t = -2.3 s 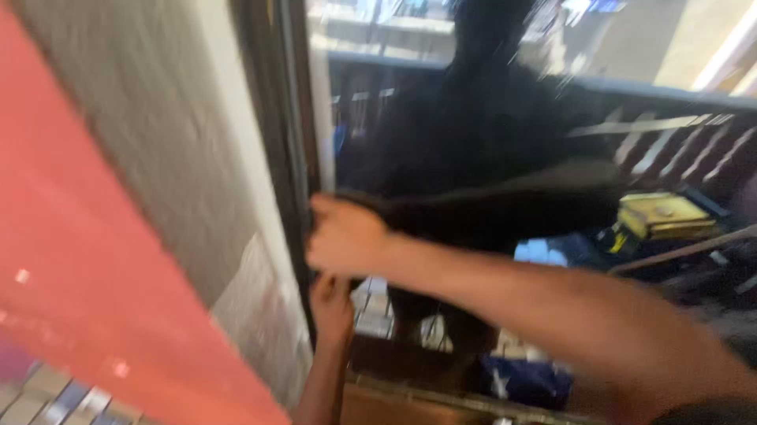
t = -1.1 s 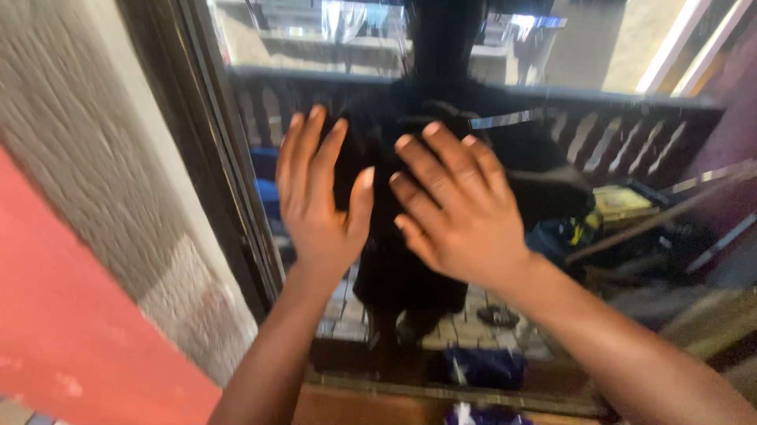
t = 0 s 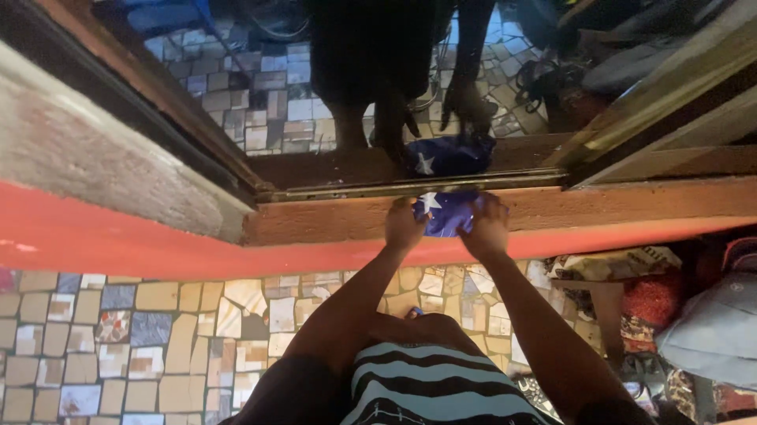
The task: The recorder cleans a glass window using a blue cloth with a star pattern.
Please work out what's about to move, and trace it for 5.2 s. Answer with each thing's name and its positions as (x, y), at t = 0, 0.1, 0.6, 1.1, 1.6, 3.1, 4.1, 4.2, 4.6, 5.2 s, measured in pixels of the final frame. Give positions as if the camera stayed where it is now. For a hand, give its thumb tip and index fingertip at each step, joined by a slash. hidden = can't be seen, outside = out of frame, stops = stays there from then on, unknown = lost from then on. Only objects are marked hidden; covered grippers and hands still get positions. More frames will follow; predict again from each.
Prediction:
blue star-patterned cloth: (450, 213) (460, 214) (447, 212) (457, 203) (487, 136) outside outside outside outside outside
left hand: (430, 215)/(415, 200) (435, 234)/(433, 201) (425, 241)/(430, 210) (433, 205)/(438, 189) (442, 152)/(442, 133) (392, 19)/outside (368, 35)/outside (372, 37)/outside (380, 33)/outside (390, 36)/outside
right hand: (457, 228)/(471, 201) (451, 241)/(458, 209) (453, 228)/(445, 209) (476, 199)/(472, 185) (506, 184)/(532, 155) (462, 34)/outside (487, 59)/(519, 1) (528, 16)/outside outside outside

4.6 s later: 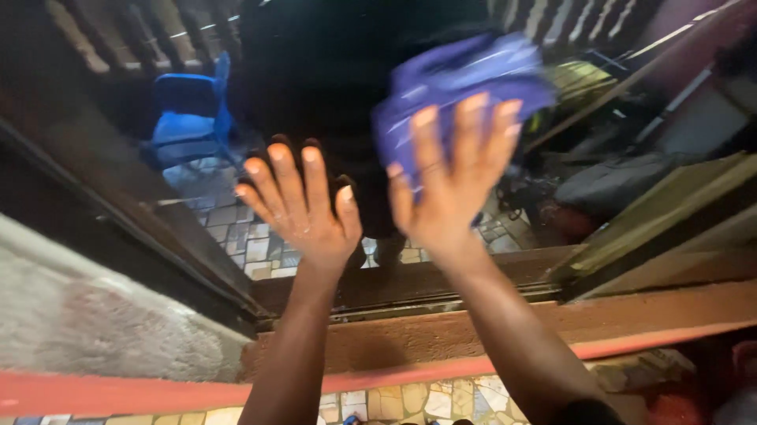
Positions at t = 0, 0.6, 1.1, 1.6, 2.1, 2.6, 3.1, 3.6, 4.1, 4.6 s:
blue star-patterned cloth: (459, 104) (556, 106) (479, 147) (511, 81) (485, 150) (403, 81) (432, 99) (364, 147) (500, 150) (539, 128)
left hand: (343, 187)/(308, 147) (352, 190)/(317, 152) (358, 191)/(321, 151) (348, 187)/(315, 147) (341, 188)/(313, 146) (323, 207)/(287, 159) (325, 227)/(246, 164) (323, 248)/(228, 171) (422, 204)/(403, 136) (425, 186)/(415, 135)
right hand: (399, 161)/(426, 108) (497, 146)/(551, 92) (445, 198)/(447, 164) (448, 129)/(498, 75) (450, 198)/(453, 158) (347, 153)/(362, 78) (403, 156)/(373, 117) (351, 185)/(316, 165) (454, 184)/(459, 152) (486, 157)/(512, 114)

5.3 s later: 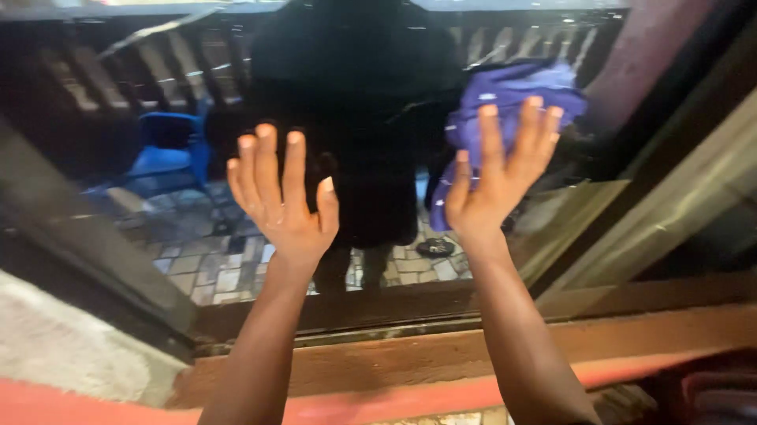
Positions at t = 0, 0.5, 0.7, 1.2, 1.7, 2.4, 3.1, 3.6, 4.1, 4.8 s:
blue star-patterned cloth: (509, 118) (418, 123) (372, 141) (483, 117) (300, 82) (463, 103) (396, 107) (200, 87) (183, 94) (245, 110)
left hand: (323, 178)/(286, 134) (299, 170)/(265, 125) (301, 176)/(270, 127) (281, 169)/(247, 121) (244, 195)/(146, 143) (264, 158)/(214, 106) (198, 210)/(109, 148) (142, 242)/(58, 181) (114, 261)/(35, 179) (192, 203)/(123, 172)
right hand: (467, 149)/(489, 105) (377, 153)/(390, 108) (365, 185)/(339, 152) (433, 132)/(502, 94) (275, 133)/(260, 70) (429, 145)/(440, 92) (357, 137)/(395, 81) (212, 157)/(144, 105) (196, 139)/(102, 88) (245, 160)/(198, 118)

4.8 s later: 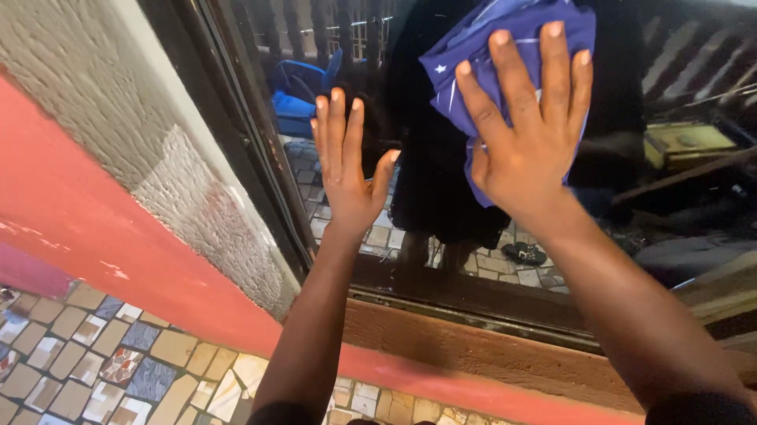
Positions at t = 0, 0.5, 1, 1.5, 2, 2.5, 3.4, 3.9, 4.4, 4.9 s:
blue star-patterned cloth: (511, 71) (460, 197) (461, 181) (445, 207) (448, 178) (484, 186) (675, 208) (532, 173) (678, 206) (622, 181)
left hand: (394, 148)/(354, 103) (406, 142)/(363, 95) (406, 147)/(379, 106) (376, 145)/(368, 98) (365, 158)/(385, 125) (390, 156)/(388, 118) (468, 167)/(445, 120) (472, 160)/(450, 113) (475, 165)/(456, 119) (563, 169)/(561, 118)
right hand: (479, 120)/(461, 69) (444, 220)/(426, 203) (436, 206)/(414, 184) (426, 232)/(407, 216) (425, 203)/(410, 185) (465, 213)/(450, 199) (629, 216)/(692, 191) (511, 201)/(516, 170) (631, 224)/(685, 198) (600, 207)/(623, 171)

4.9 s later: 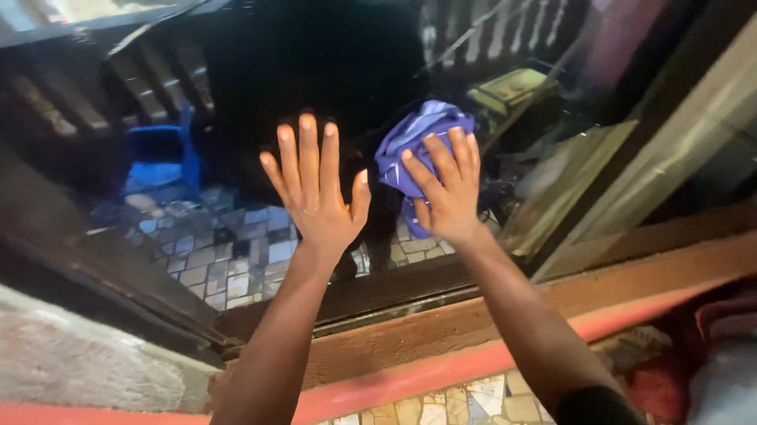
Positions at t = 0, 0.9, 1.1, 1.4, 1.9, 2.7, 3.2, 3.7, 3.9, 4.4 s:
blue star-patterned cloth: (422, 153) (424, 160) (475, 141) (525, 151) (410, 128) (497, 144) (404, 169) (550, 122) (562, 133) (467, 120)
left hand: (361, 170)/(328, 126) (364, 197)/(322, 139) (355, 193)/(316, 142) (350, 188)/(310, 148) (355, 215)/(314, 152) (360, 199)/(324, 151) (356, 203)/(319, 151) (335, 198)/(296, 151) stops
right hand: (419, 184)/(417, 146) (418, 193)/(410, 158) (458, 175)/(456, 140) (498, 166)/(544, 132) (392, 162)/(408, 111) (459, 162)/(519, 126) (408, 196)/(388, 172) (521, 144)/(541, 99) (541, 144)/(591, 107) (430, 155)/(467, 108)

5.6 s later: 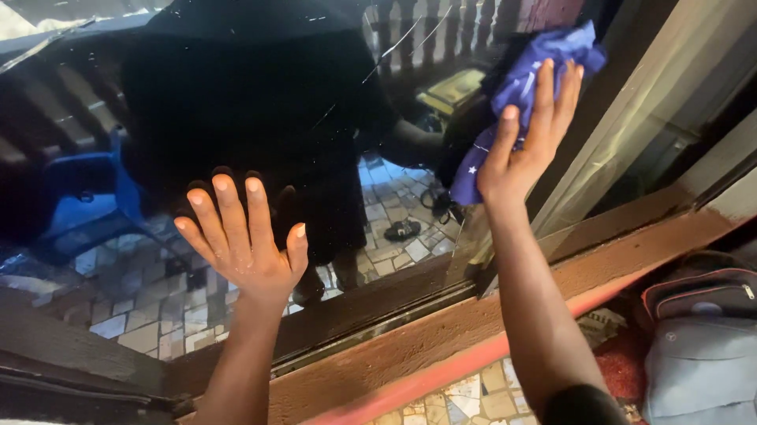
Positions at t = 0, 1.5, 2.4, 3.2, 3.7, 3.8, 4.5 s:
blue star-patterned cloth: (530, 100) (475, 228) (472, 243) (472, 237) (460, 222) (458, 208) (454, 253)
left hand: (297, 224)/(252, 180) (300, 211)/(256, 164) (302, 210)/(256, 163) (303, 208)/(256, 162) (300, 201)/(256, 159) (298, 201)/(256, 162) (283, 198)/(246, 163)
right hand: (506, 108)/(540, 63) (486, 211)/(519, 200) (487, 226)/(516, 216) (469, 228)/(502, 212) (469, 207)/(510, 195) (455, 201)/(498, 180) (463, 234)/(494, 226)

